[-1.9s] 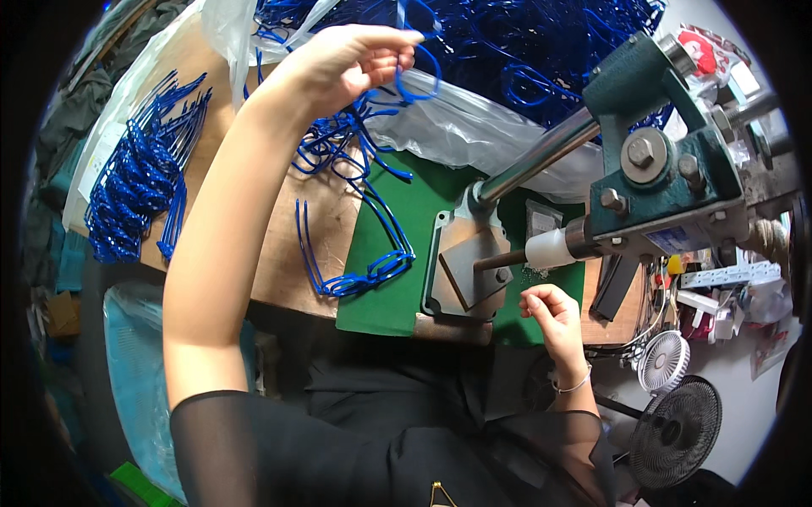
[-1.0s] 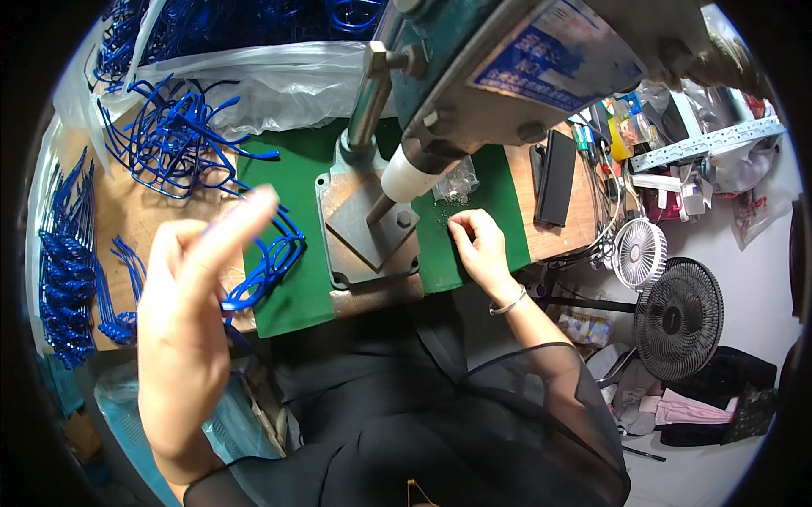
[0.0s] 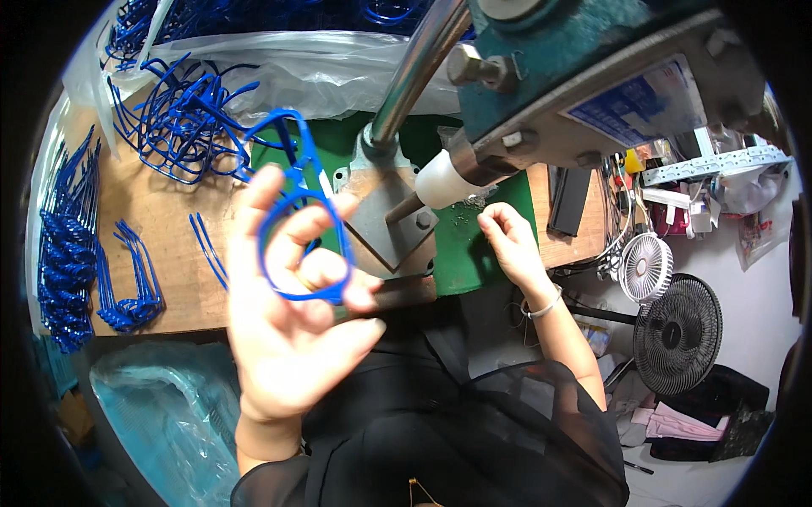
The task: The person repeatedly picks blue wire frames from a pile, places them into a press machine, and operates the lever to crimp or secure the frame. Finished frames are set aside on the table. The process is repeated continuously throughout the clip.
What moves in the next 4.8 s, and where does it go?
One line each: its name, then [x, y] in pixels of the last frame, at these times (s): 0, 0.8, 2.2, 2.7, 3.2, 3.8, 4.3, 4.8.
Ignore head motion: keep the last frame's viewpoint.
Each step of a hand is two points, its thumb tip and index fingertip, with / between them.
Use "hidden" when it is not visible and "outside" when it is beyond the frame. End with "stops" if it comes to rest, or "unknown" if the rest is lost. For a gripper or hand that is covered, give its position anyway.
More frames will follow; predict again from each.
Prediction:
blue glasses frame: [299, 200] [371, 223] [414, 120] [408, 112] [395, 116] [337, 216] [382, 314] [402, 313]
left hand: [368, 295]/[282, 177] [408, 326]/[365, 223] [469, 219]/[431, 120] [477, 210]/[483, 145] [453, 219]/[419, 108] [387, 293]/[323, 199] [370, 276]/[390, 302] [423, 339]/[429, 285]
right hand: [477, 223]/[479, 226] [417, 320]/[422, 305] [706, 210]/[694, 164] unknown

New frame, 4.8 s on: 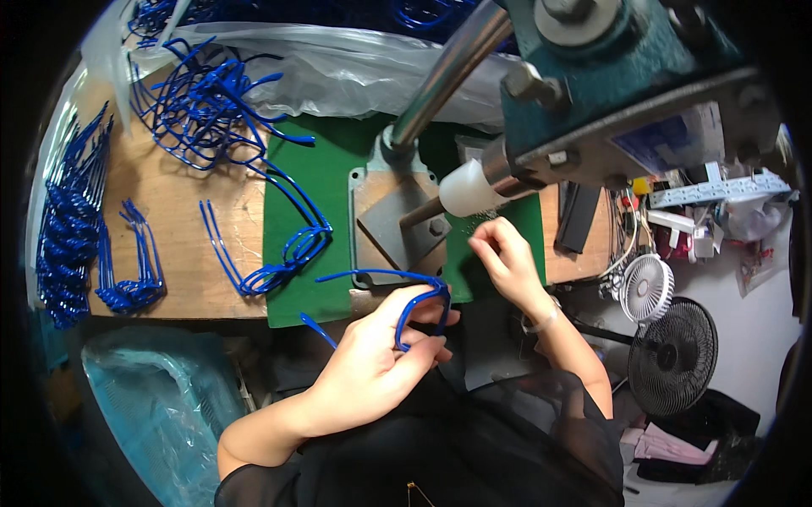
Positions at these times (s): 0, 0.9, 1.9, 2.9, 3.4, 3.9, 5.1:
blue glasses frame: [412, 317] [414, 336] [420, 342] [426, 339] [446, 260] [478, 254] [321, 244]
left hand: [431, 344]/[440, 290] [443, 374]/[446, 321] [446, 383]/[448, 328] [448, 372]/[453, 310] [473, 236]/[436, 180] [502, 223]/[461, 172] [358, 258]/[354, 228]
right hand: [473, 247]/[478, 243] [445, 324]/[451, 309] [451, 332]/[457, 320] [465, 311]/[408, 267] [480, 271]/[466, 260] unknown

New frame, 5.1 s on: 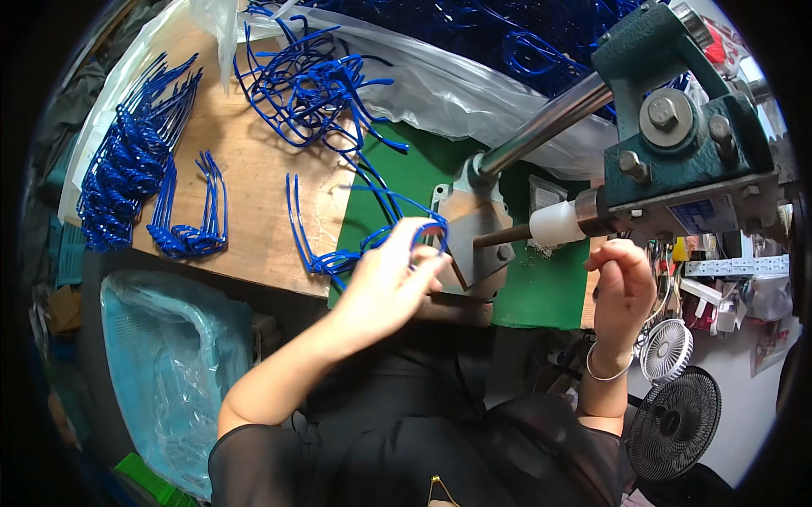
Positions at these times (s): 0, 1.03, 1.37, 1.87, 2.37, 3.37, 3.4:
blue glasses frame: [406, 241] [366, 251] stops
blue glasses frame: hidden [296, 40] [379, 68] [452, 215] [481, 235] [488, 245] [487, 245]
left hand: [436, 261]/[436, 235] [273, 38]/[279, 47] [335, 88]/[352, 48] [491, 315]/[428, 192] [492, 327]/[491, 229] [497, 337]/[501, 243] [497, 338]/[501, 242]
right hand: [599, 264]/[599, 247] [546, 275]/[541, 271] [520, 281]/[528, 259] [522, 277]/[527, 276] [530, 280]/[534, 278] [497, 336]/[512, 322] [496, 337]/[512, 323]

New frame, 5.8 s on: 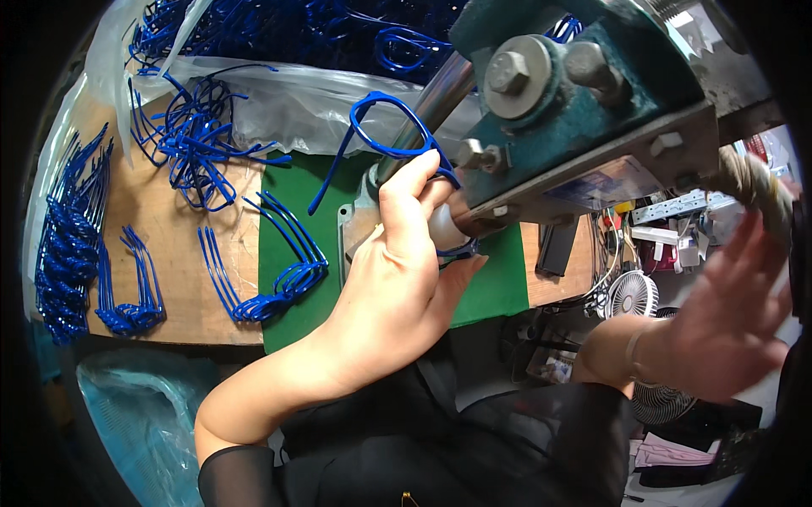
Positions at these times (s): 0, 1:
blue glasses frame: [410, 165] [389, 328]
left hand: [461, 262]/[436, 166] [369, 302]/[393, 329]
right hand: [763, 354]/[784, 242] [458, 272]/[464, 271]

